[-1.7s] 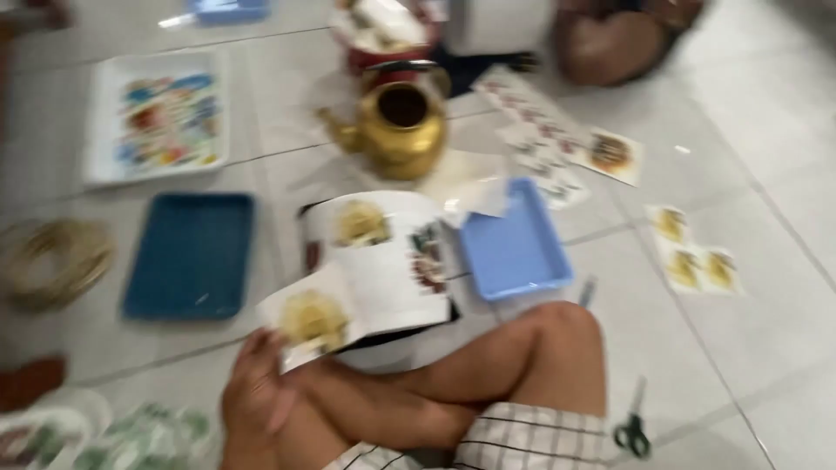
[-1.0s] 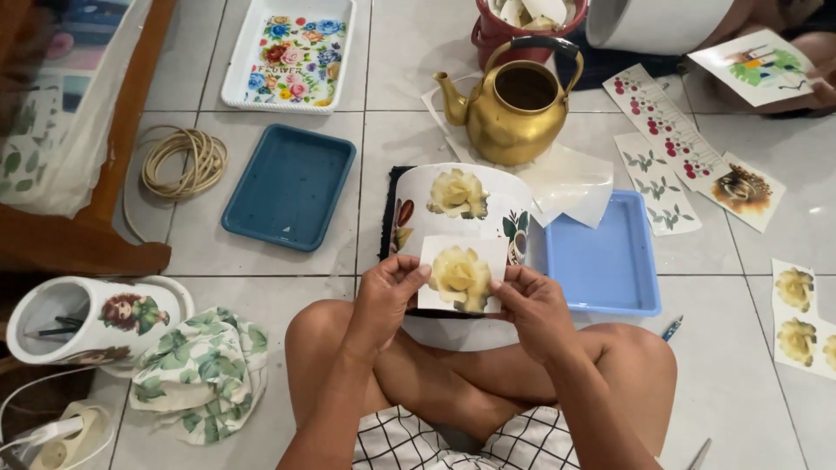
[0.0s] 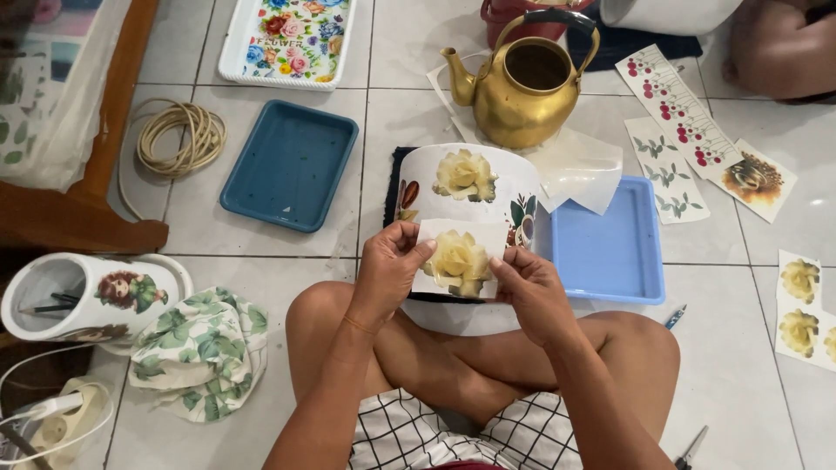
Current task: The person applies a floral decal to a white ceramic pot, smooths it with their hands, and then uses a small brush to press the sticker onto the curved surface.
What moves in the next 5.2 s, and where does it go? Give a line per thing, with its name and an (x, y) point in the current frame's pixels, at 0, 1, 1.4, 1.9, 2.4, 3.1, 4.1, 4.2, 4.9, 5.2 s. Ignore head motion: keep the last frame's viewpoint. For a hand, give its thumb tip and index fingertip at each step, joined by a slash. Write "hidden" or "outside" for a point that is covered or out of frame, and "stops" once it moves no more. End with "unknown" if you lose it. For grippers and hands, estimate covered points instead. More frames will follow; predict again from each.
yellow rose decal: (458, 260) (456, 261) (449, 263) (448, 267) (451, 267) (460, 257) (617, 259) (633, 243) (494, 242) (557, 249)
white decal backing paper: (458, 260) (456, 261) (449, 263) (450, 267) (454, 267) (460, 258) (617, 259) (633, 243) (494, 242) (559, 248)
left hand: (436, 239)/(430, 237) (434, 236)/(428, 241) (427, 236)/(423, 242) (429, 238)/(428, 242) (425, 237)/(429, 244) (433, 239)/(429, 225) (461, 277)/(443, 234) (447, 278)/(426, 238) (383, 279)/(365, 249) (395, 276)/(383, 246)
right hand: (495, 261)/(493, 267) (487, 259)/(489, 272) (491, 257)/(491, 263) (486, 261)/(490, 265) (498, 250)/(495, 264) (502, 256)/(508, 254) (649, 257)/(645, 255) (660, 243)/(655, 240) (530, 237)/(534, 238) (594, 245)/(601, 246)

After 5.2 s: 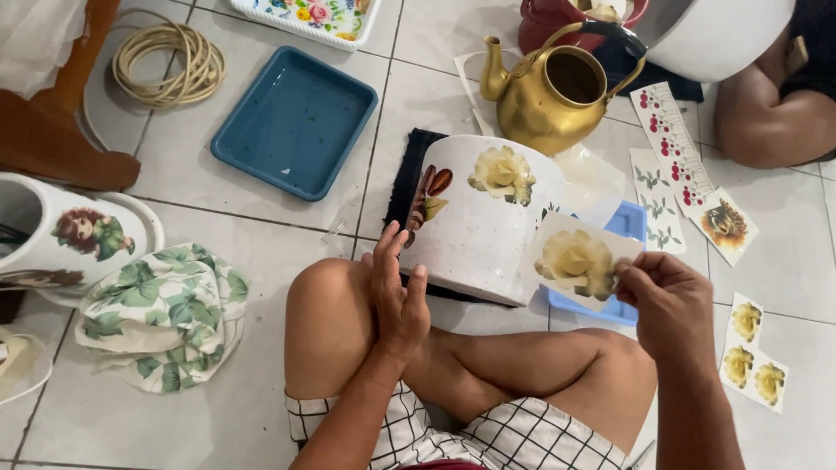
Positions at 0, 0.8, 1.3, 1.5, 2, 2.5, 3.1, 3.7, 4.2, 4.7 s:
yellow rose decal: (576, 262) (490, 241) stops
white decal backing paper: (579, 262) (494, 241) (489, 238) (489, 238) (489, 239) (496, 242) (503, 246) (511, 249) (522, 253) (534, 262)
left hand: (418, 265)/(406, 231) (461, 248)/(458, 210) (476, 259)/(463, 207) (475, 260)/(462, 206) (477, 264)/(463, 206) (493, 301)/(462, 206) (492, 320)/(460, 205) (492, 316)/(460, 207) (493, 317)/(457, 204) (503, 317)/(477, 225)
right hand: (616, 265)/(621, 267) (527, 239)/(528, 241) (525, 236)/(529, 241) (527, 237)/(528, 241) (526, 239)/(526, 243) (532, 243)/(536, 242) (533, 253)/(538, 250) (541, 255)/(548, 249) (550, 262)/(557, 255) (570, 271)/(574, 263)

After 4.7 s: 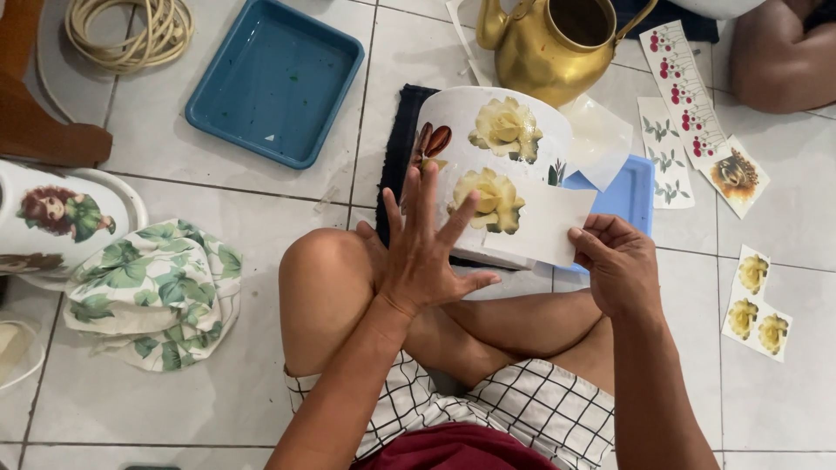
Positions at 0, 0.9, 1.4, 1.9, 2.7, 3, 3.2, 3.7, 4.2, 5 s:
yellow rose decal: (486, 201) (490, 199) (490, 196) (482, 195) (473, 200) (476, 201) (475, 199) (482, 205) (482, 205) (503, 228)
white decorated ceramic pot: (490, 172) (490, 172) (490, 172) (490, 172) (490, 172) (490, 172) (490, 172) (490, 172) (493, 178) (500, 192)
white decal backing paper: (538, 225) (656, 236) (599, 144) stops
left hand: (506, 284)/(476, 187) (505, 278)/(496, 206) (480, 253)/(453, 182) (492, 253)/(478, 182) (478, 251)/(464, 180) (476, 229)/(462, 169) (474, 223)/(458, 167) (469, 212)/(442, 154) (397, 150)/(376, 149) (413, 146)/(439, 174)
right hand: (576, 232)/(580, 224) (683, 248)/(689, 255) (645, 182)/(630, 189) (485, 246)/(495, 191) (476, 255)/(488, 197) (484, 236)/(495, 175) (493, 221)/(498, 170) (515, 214)/(530, 160) (580, 236)/(589, 218) (590, 234)/(566, 214)

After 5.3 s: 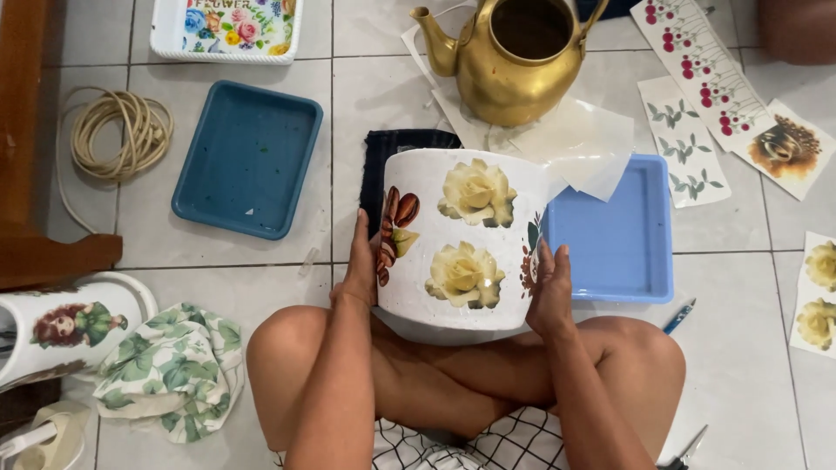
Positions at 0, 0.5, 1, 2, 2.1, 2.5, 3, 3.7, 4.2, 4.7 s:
yellow rose decal: (465, 275) (485, 273) (479, 274) (459, 275) stops
white decorated ceramic pot: (461, 239) (467, 233) (458, 238) (444, 240) stops
left hand: (359, 204)/(403, 231) (372, 188)/(410, 219) (371, 196)/(407, 213) (462, 315)/(432, 244) (462, 314)/(432, 243) (459, 314)/(431, 246) (432, 299)/(423, 251) (440, 305)/(425, 252) stops
right hand: (571, 253)/(539, 234) (566, 223)/(518, 217) (538, 210)/(506, 212) (468, 315)/(490, 247) (465, 314)/(491, 246) (461, 310)/(468, 241) (484, 304)/(492, 248) (496, 297)/(504, 244) (506, 285)/(508, 234) (491, 299)/(499, 242)

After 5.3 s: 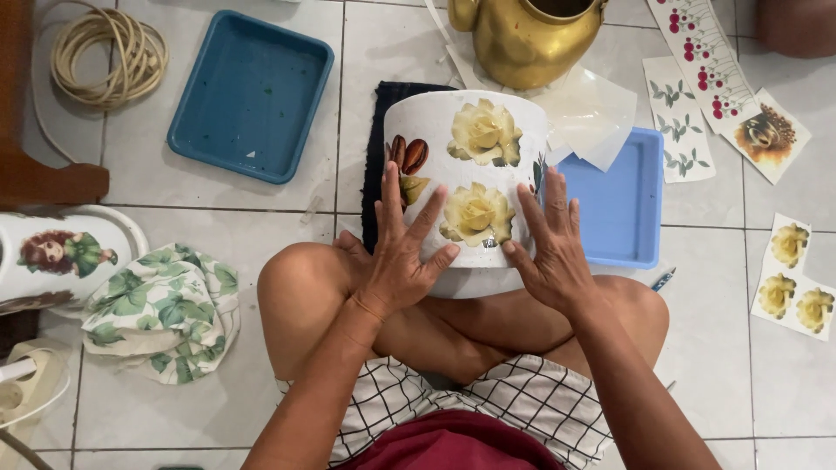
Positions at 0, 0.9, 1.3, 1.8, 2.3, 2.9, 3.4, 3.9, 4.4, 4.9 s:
left hand: (460, 245)/(446, 186) (461, 253)/(452, 174) (462, 253)/(452, 173) (467, 260)/(451, 184) (469, 265)/(438, 191) (469, 283)/(440, 221) (475, 311)/(456, 206) (475, 307)/(454, 206) (481, 290)/(448, 196) (480, 290)/(450, 202)
right hand: (506, 243)/(518, 187) (495, 247)/(510, 179) (495, 245)/(512, 178) (495, 255)/(505, 190) (483, 259)/(490, 196) (480, 256)/(486, 196) (469, 282)/(483, 220) (470, 281)/(482, 220) (469, 272)/(488, 204) (474, 281)/(496, 219)

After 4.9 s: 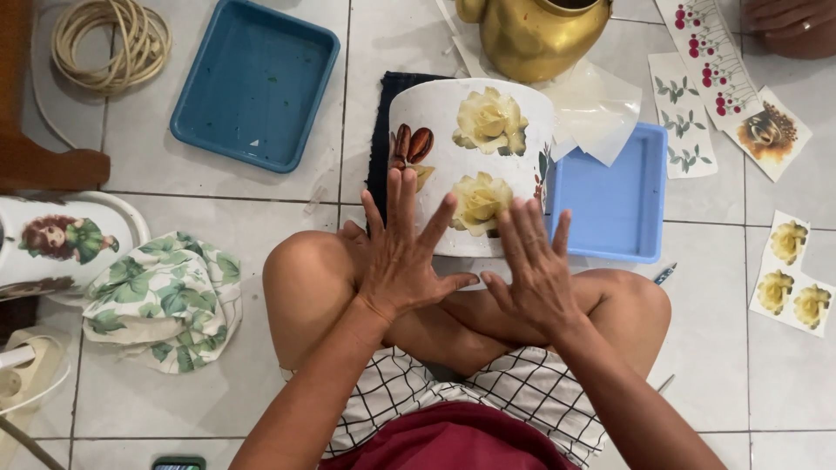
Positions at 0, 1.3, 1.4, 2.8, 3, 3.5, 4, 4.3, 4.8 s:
thin blue-handled craft tool: (664, 274) (664, 274) (664, 274) (664, 274) (664, 274) (664, 274) (664, 274) (659, 282) (751, 298)
left hand: (484, 280)/(456, 191) (431, 263)/(361, 200) (425, 261)/(359, 200) (390, 176)/(365, 165) (476, 158)/(451, 80) (392, 243)/(368, 204) (362, 234)/(342, 203) (365, 228)/(352, 205) (387, 226)/(374, 197)
right hand: (478, 270)/(501, 209) (574, 270)/(599, 234) (572, 269)/(594, 234) (707, 336)/(726, 329) (694, 377)/(709, 375) (643, 408)/(670, 413) (644, 375)/(666, 380) (637, 310)/(639, 306) (731, 331)/(734, 308)

